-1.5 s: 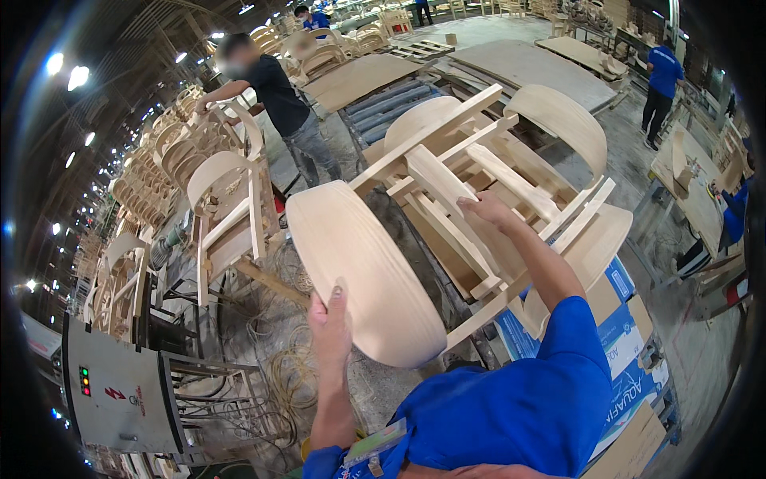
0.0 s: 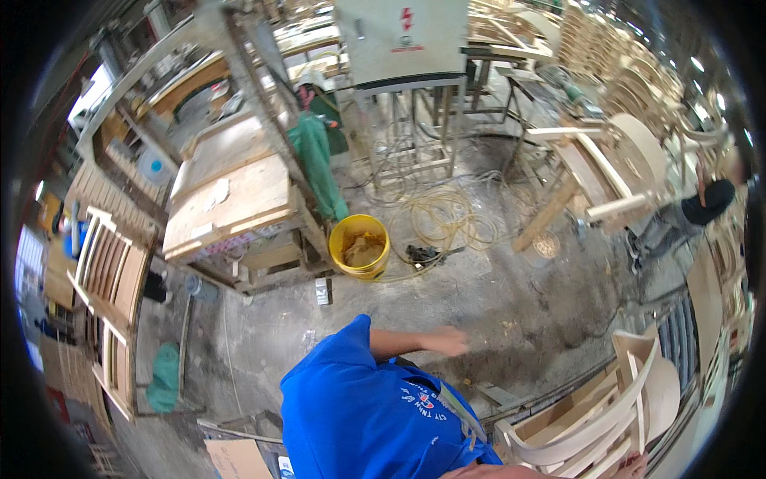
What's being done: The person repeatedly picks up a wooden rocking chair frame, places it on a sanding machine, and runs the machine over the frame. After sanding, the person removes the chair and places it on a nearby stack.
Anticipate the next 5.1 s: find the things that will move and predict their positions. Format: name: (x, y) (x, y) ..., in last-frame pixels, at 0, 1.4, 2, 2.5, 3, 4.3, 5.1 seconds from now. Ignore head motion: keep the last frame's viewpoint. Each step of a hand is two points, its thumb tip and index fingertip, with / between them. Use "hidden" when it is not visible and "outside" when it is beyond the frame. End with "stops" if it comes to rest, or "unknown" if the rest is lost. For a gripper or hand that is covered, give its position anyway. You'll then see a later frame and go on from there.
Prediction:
H-shaped wooden chair frame: (114, 363) (114, 363) (114, 363) (114, 363) (114, 363) (127, 369) (139, 331)
left hand: (463, 349)/(457, 346) (265, 383)/(276, 384) (296, 455)/(304, 441) (266, 400)/(273, 394) (177, 399)/(181, 399) (137, 412)/(144, 417) (144, 396)/(148, 399)
right hand: (645, 445)/(640, 444) (266, 290)/(268, 286) (217, 328)/(217, 328) (238, 335)/(241, 332) (162, 341)/(166, 341) (143, 340)/(146, 337) (175, 309)/(181, 299)

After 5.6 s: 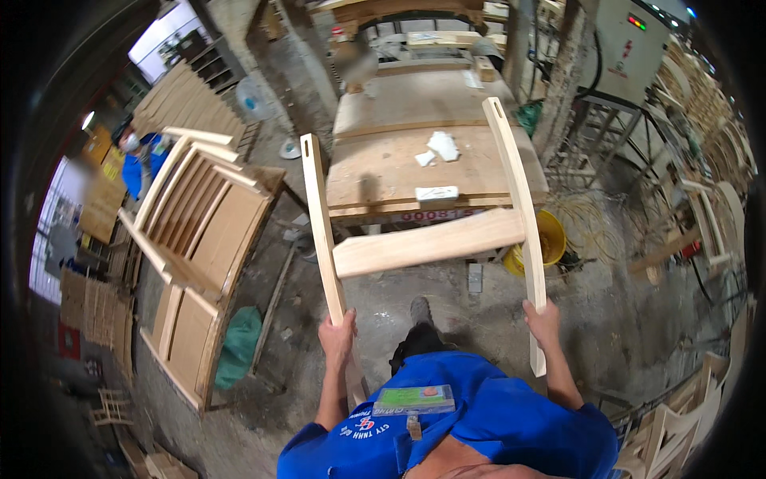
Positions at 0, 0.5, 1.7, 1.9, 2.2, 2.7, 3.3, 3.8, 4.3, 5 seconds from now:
H-shaped wooden chair frame: (429, 242) (440, 189) (512, 215) (438, 182) stops
curved wooden backrest panel: hidden hidden outside outside outside outside (636, 408) (597, 277) (450, 84) (412, 84)
left hand: (351, 311)/(348, 317) (372, 226)/(367, 236) (545, 344)/(553, 336) (528, 391)/(540, 387) (518, 412)/(532, 408) outside (641, 298)/(654, 302) (509, 263)/(489, 235) (387, 132)/(380, 115) (351, 96)/(348, 89)
right hand: (525, 301)/(529, 304) (516, 242)/(522, 244) outside outside outside outside (560, 430)/(577, 440) (616, 373)/(618, 372) (576, 150)/(579, 141) (489, 78)/(492, 73)

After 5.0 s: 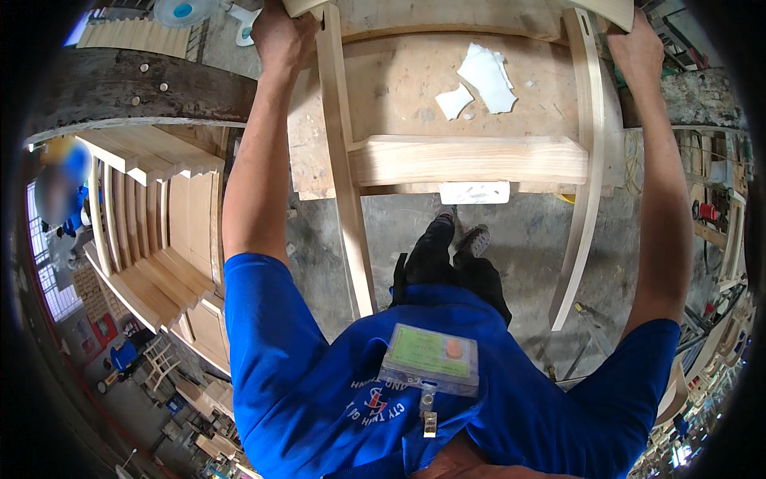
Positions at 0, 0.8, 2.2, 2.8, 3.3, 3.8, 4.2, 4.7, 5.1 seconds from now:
H-shaped wooden chair frame: (467, 160) (467, 160) (467, 160) (467, 160) (467, 160) (468, 149) (495, 65) (457, 14) outside
curved wooden backrest panel: (461, 2) outside outside outside outside outside outside hidden hidden
left hand: outside (310, 6)/outside (305, 1)/outside (304, 12)/outside (316, 12)/outside (360, 277)/(369, 280) (369, 215)/(381, 227) (339, 143)/(351, 163) (336, 99)/(350, 127)
right hand: (614, 5)/outside (598, 2)/outside (590, 27)/(590, 27) (652, 30)/(650, 16) outside (565, 288)/(552, 291) (611, 205)/(592, 217) (600, 164)/(579, 176) (594, 134)/(578, 144)

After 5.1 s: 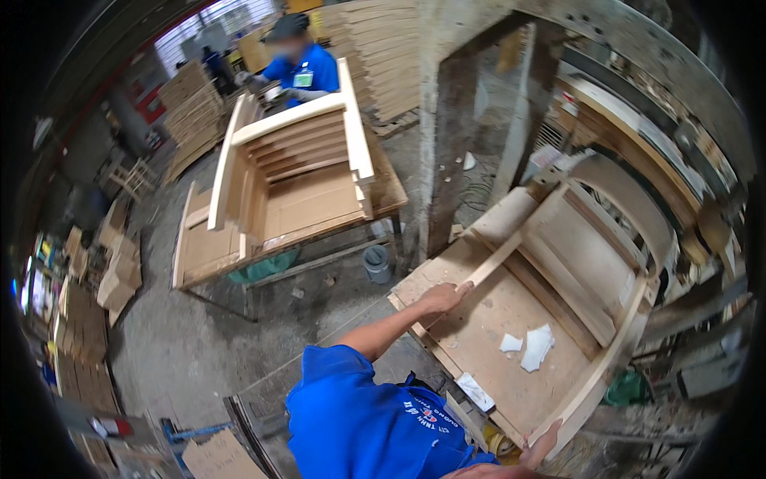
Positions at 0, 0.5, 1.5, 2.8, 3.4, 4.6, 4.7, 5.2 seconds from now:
H-shaped wooden chair frame: (567, 287) (565, 282) (567, 284) (576, 292) (576, 293) (580, 294) (572, 293) (582, 296)
curved wooden backrest panel: (634, 206) (621, 197) (621, 205) (624, 225) (623, 226) (630, 231) (626, 227) (635, 233)
left hand: (470, 283)/(453, 300) (473, 285)/(457, 306) (473, 286)/(458, 303) (453, 294)/(448, 312) (449, 294)/(446, 312) (451, 293)/(450, 310) (448, 292)/(446, 309) (445, 283)/(442, 306)

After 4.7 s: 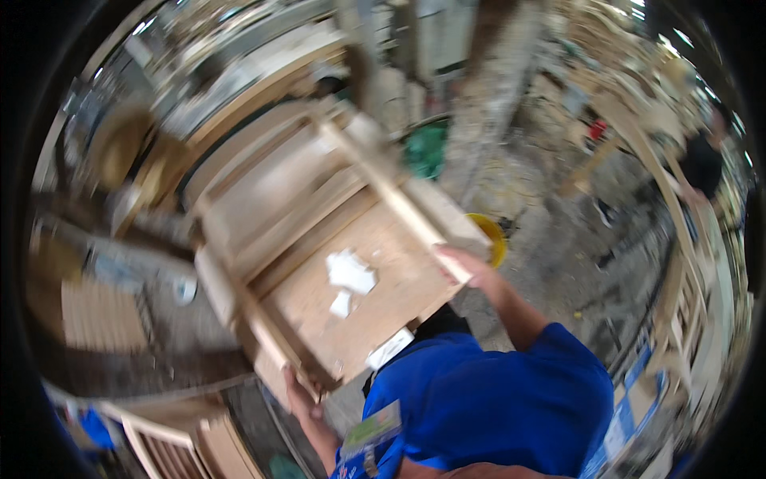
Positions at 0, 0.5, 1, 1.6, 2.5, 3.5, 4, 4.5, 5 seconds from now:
H-shaped wooden chair frame: (299, 228) (304, 216) (302, 218) (301, 218) (299, 228) (321, 262) (344, 283) (347, 279) (391, 333)
curved wooden backrest panel: (245, 146) (254, 135) (251, 139) (251, 137) (246, 144) (252, 160) (271, 173) (272, 166) (275, 213)
left hand: (284, 364)/(304, 364) (276, 367)/(301, 367) (283, 364)/(302, 365) (287, 368)/(301, 368) (278, 379)/(295, 373) (311, 421)/(328, 415) (323, 424)/(331, 425) (265, 303)/(269, 320) (308, 360)/(310, 373)
right hand: (441, 245)/(437, 258) (439, 245)/(431, 264) (443, 244)/(439, 263) (442, 246)/(440, 264) (450, 249)/(442, 269) (493, 290)/(481, 305) (492, 318)/(485, 326) (456, 296)/(463, 287) (495, 338)/(500, 328)

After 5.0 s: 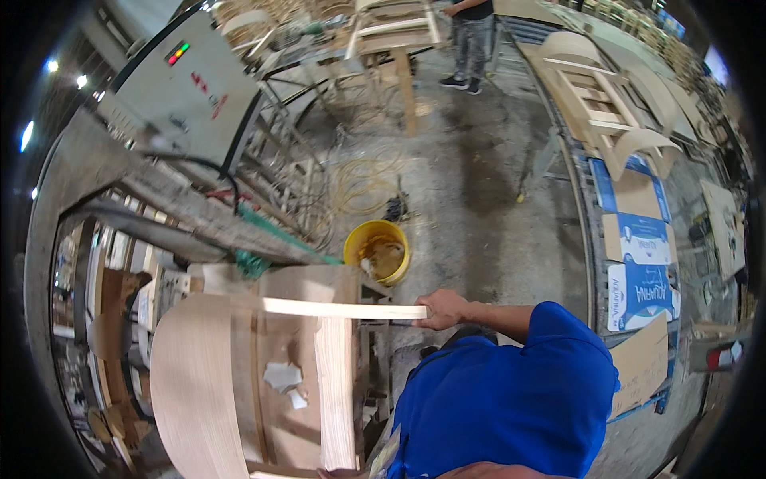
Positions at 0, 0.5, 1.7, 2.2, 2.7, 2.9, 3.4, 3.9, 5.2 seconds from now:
H-shaped wooden chair frame: (336, 393) (437, 342) (627, 78) (616, 80) (606, 78) (601, 79) (607, 86) (604, 83) hidden
curved wooden backrest panel: (195, 389) (262, 303) (522, 9) (537, 67) (553, 66) (554, 71) (572, 83) (576, 80) hidden
left hand: (313, 451)/(328, 457) (361, 429)/(371, 435) (485, 74)/(456, 60) (537, 73)/(534, 77) (563, 53)/(559, 56) (567, 56)/(565, 60) (583, 63)/(581, 69) (578, 75)/(577, 85) (546, 328)/(552, 327)
right hand: (416, 326)/(419, 311) (523, 289)/(526, 282) (632, 90)/(625, 87) (610, 80)/(609, 86) (596, 76)/(598, 88) (591, 80)/(594, 92) (597, 88)/(598, 100) (602, 87)/(606, 89) (484, 276)/(471, 279)

